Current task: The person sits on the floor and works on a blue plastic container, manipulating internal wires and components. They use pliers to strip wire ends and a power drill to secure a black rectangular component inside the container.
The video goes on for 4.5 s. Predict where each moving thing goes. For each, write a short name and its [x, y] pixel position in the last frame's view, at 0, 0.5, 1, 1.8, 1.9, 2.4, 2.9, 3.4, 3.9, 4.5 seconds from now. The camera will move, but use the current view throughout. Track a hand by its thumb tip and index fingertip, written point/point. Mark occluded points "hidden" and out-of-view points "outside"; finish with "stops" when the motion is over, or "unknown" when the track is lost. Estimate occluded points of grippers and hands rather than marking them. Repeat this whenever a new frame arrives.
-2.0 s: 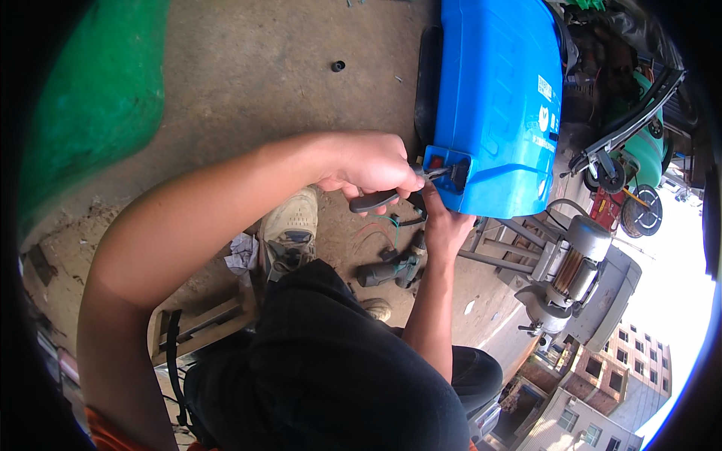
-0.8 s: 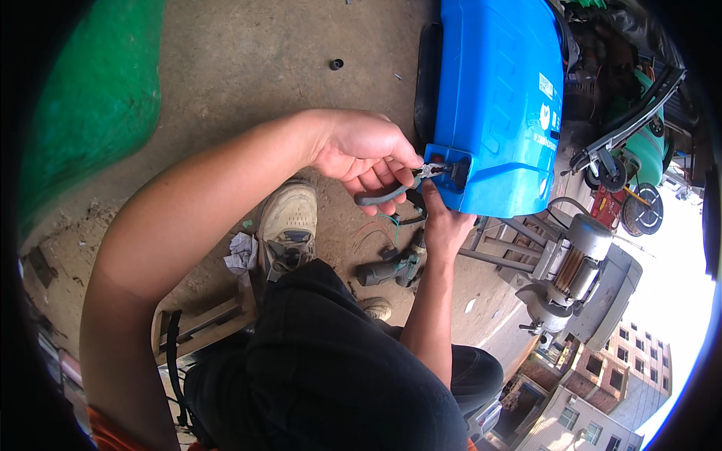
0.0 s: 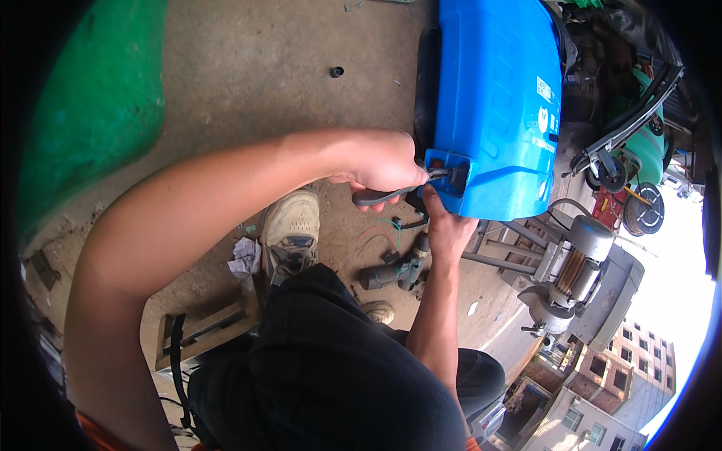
needle-nose pliers: [406, 185] [424, 177] [405, 185] [406, 188] [406, 188] [403, 181] [401, 173] [404, 173] [400, 176] [257, 63]
blue plastic sprayer tank: [495, 109] [494, 107] [496, 106] [497, 108] [497, 107] [497, 109] [496, 108] [498, 104] [495, 97] [521, 109]
left hand: [423, 179]/[397, 193] [409, 197]/[389, 181] [418, 172]/[395, 198] [413, 166]/[408, 195] [411, 165]/[410, 196] [403, 154]/[406, 188] [404, 156]/[400, 177] [412, 157]/[397, 174] [400, 159]/[383, 187] [245, 102]/[233, 83]
right hand: [429, 186]/[451, 174] [429, 186]/[448, 175] [429, 186]/[449, 173] [430, 188]/[447, 178] [430, 187]/[447, 177] [430, 186]/[449, 175] [430, 187]/[450, 172] [430, 186]/[451, 172] [422, 188]/[441, 175] [556, 180]/[550, 179]

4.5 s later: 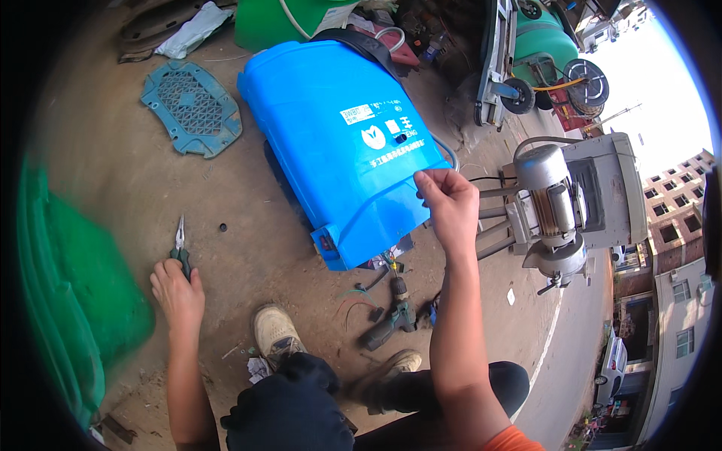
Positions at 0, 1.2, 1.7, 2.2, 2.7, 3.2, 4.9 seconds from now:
blue plastic sprayer tank: [344, 152] [347, 161] [350, 164] [349, 166] [353, 168] [359, 166] [358, 163]
left hand: [192, 274]/[178, 267] [317, 250]/[313, 238] [324, 248]/[322, 239] [319, 249]/[319, 240] [325, 243]/[325, 238] [327, 254]/[319, 238] [330, 248]/[325, 238]
right hand: [418, 176]/[420, 176] [356, 259]/[350, 255] [342, 266]/[342, 252] [333, 270]/[338, 247] [337, 268]/[341, 250] stops

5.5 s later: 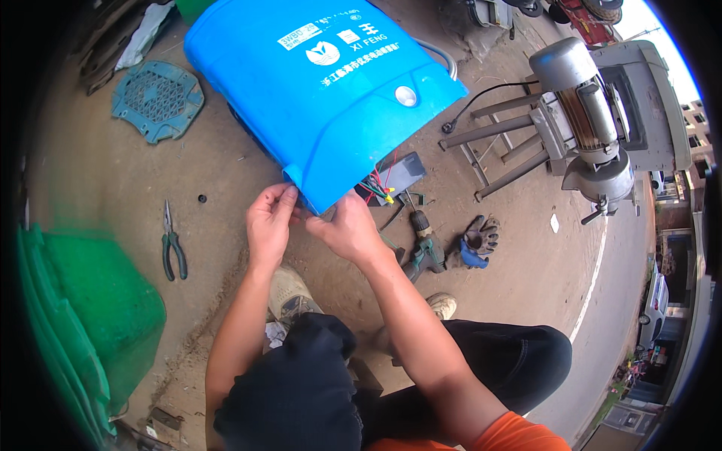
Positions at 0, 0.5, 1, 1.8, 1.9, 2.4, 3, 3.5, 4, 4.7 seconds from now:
blue plastic sprayer tank: [322, 88] [315, 88] [310, 78] [314, 77] stops
black rectangular battery: [399, 176] [399, 176] [399, 176] [399, 176] [399, 176] [399, 176] [399, 184] [429, 202] [379, 166] [350, 153]
left hand: [291, 191]/[295, 189] [278, 194]/[277, 186] [260, 194]/[265, 186] [248, 172]/[258, 183] [257, 158]/[258, 170] [343, 212]/[361, 178] [366, 207]/[367, 193] [350, 198]/[351, 188] [326, 210]/[346, 187] [369, 234]/[346, 225]
right hand: [312, 219]/[314, 191] [298, 220]/[308, 188] [296, 217]/[303, 187] [294, 230]/[311, 198] [313, 246]/[327, 218] [399, 197]/[417, 179] [395, 201]/[397, 163] [420, 197]/[410, 186] [390, 149]/[382, 162] [371, 125]/[365, 140]

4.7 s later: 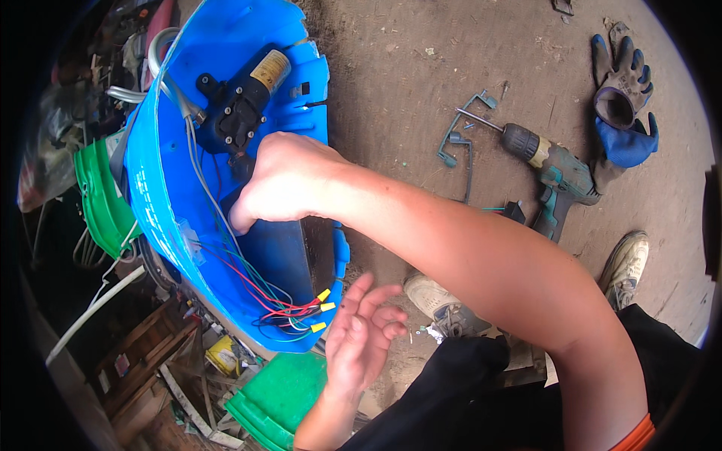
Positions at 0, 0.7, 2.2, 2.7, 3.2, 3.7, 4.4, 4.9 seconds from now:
blue plastic sprayer tank: [226, 178] [223, 181] [225, 187] [225, 198] stops
black rectangular battery: [284, 254] [286, 252] [276, 240] [279, 246] stops
grey plastic bracket: [468, 171] [468, 171] [468, 171] [468, 171] [463, 181] [460, 205] [405, 248] [395, 258]
left hand: [371, 330]/[378, 284] [324, 303]/[344, 251] [365, 282]/[365, 262] [437, 239]/[431, 226] [449, 221]/[447, 213] [456, 238]/[450, 232] [426, 273]/[428, 264] [420, 288]/[432, 277]
right hand: [249, 224]/[287, 205] [266, 238]/[291, 218] [276, 252]/[327, 223] [508, 157]/[513, 165] [476, 162]/[481, 158] [467, 201]/[462, 190] [413, 234]/[416, 217] [395, 190]/[397, 186]

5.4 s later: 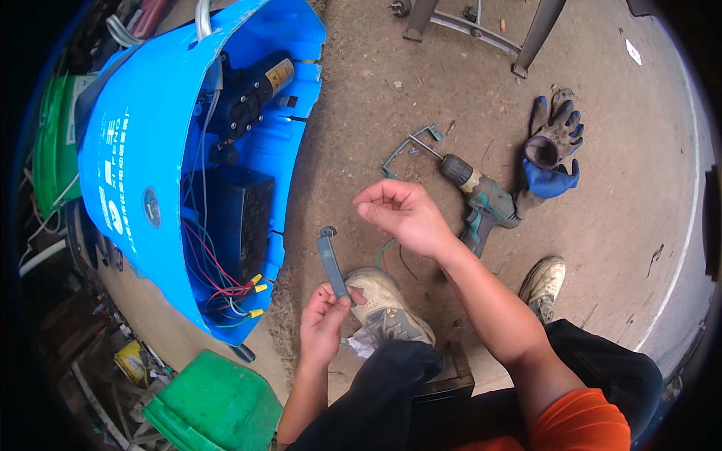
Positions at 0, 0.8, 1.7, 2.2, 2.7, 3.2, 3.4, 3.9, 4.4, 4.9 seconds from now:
blue plastic sprayer tank: [194, 169] [194, 169] [194, 169] [194, 169] [192, 153] [195, 152] stops
grey plastic bracket: [332, 265] [328, 277] [347, 275] [356, 232] [353, 231] [306, 252] [286, 260] [252, 247] [243, 242] [253, 260]
small metal screw: [358, 205] [377, 226] hidden hidden hidden [296, 196] [274, 201] hidden hidden hidden
left hand: [347, 299]/[349, 292] [322, 308]/[325, 308] [336, 295]/[326, 293] [331, 253]/[313, 227] [209, 259]/[264, 227] [203, 261]/[256, 224] [196, 265]/[252, 227] [197, 263]/[248, 226] [193, 273]/[252, 230] [190, 271]/[247, 228]
right hand: [358, 211]/[357, 210] [382, 235]/[374, 226] [372, 259]/[361, 238] [382, 186]/[371, 176] [362, 176]/[355, 180] [317, 205]/[305, 200] [296, 211]/[286, 208] [273, 199]/[270, 204] [269, 208]/[265, 201] [261, 220]/[264, 201]

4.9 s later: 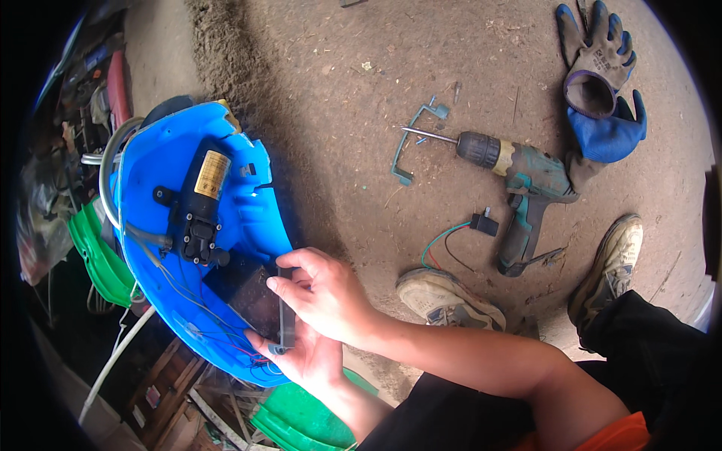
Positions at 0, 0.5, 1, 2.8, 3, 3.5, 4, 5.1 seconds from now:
grey plastic bracket: [285, 316] [279, 312] [297, 302] [265, 315] [264, 313] [256, 309] [255, 302] [246, 306]
left hand: [240, 337]/[278, 280] [244, 336]/[274, 286] [244, 337]/[276, 285] [259, 335]/[274, 288] [255, 330]/[271, 286] [219, 333]/[286, 273] [241, 313]/[280, 271] [231, 326]/[271, 285]
right hand: [280, 281]/[278, 259] [305, 301]/[288, 281] [310, 296]/[303, 281] [299, 307]/[274, 288] [298, 310]/[271, 288] [290, 295]/[268, 282] [280, 282]/[267, 260] [541, 199]/[561, 213]

